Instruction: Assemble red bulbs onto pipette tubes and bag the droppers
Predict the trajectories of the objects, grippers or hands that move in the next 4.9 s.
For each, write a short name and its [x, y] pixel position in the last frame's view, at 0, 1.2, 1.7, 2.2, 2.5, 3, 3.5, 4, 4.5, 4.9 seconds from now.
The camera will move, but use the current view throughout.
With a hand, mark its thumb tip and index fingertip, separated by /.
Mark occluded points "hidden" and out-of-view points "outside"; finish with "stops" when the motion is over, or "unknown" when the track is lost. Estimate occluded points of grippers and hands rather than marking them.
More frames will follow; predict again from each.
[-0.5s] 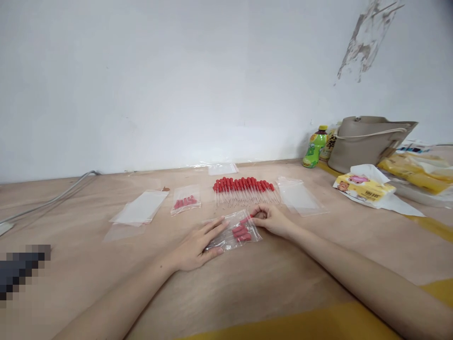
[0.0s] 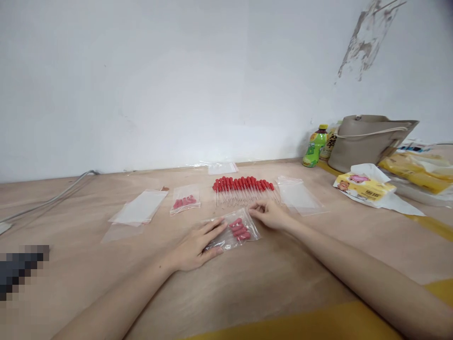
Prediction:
clear zip bag of red droppers: [234, 230] hidden [234, 231] [234, 231] [234, 231] [233, 231] [234, 230] [235, 231] [237, 228] [226, 194]
dropper with red bulb: hidden [261, 204] [255, 205] [246, 213] [241, 218] hidden hidden hidden hidden hidden
right hand: [251, 209]/[250, 212] [261, 196]/[265, 180] [258, 200]/[260, 197] [252, 213]/[251, 212] [246, 219]/[246, 216] [238, 218]/[235, 222] [241, 216]/[243, 221] [244, 215]/[244, 219] [243, 218]/[241, 221] [239, 189]/[236, 188]

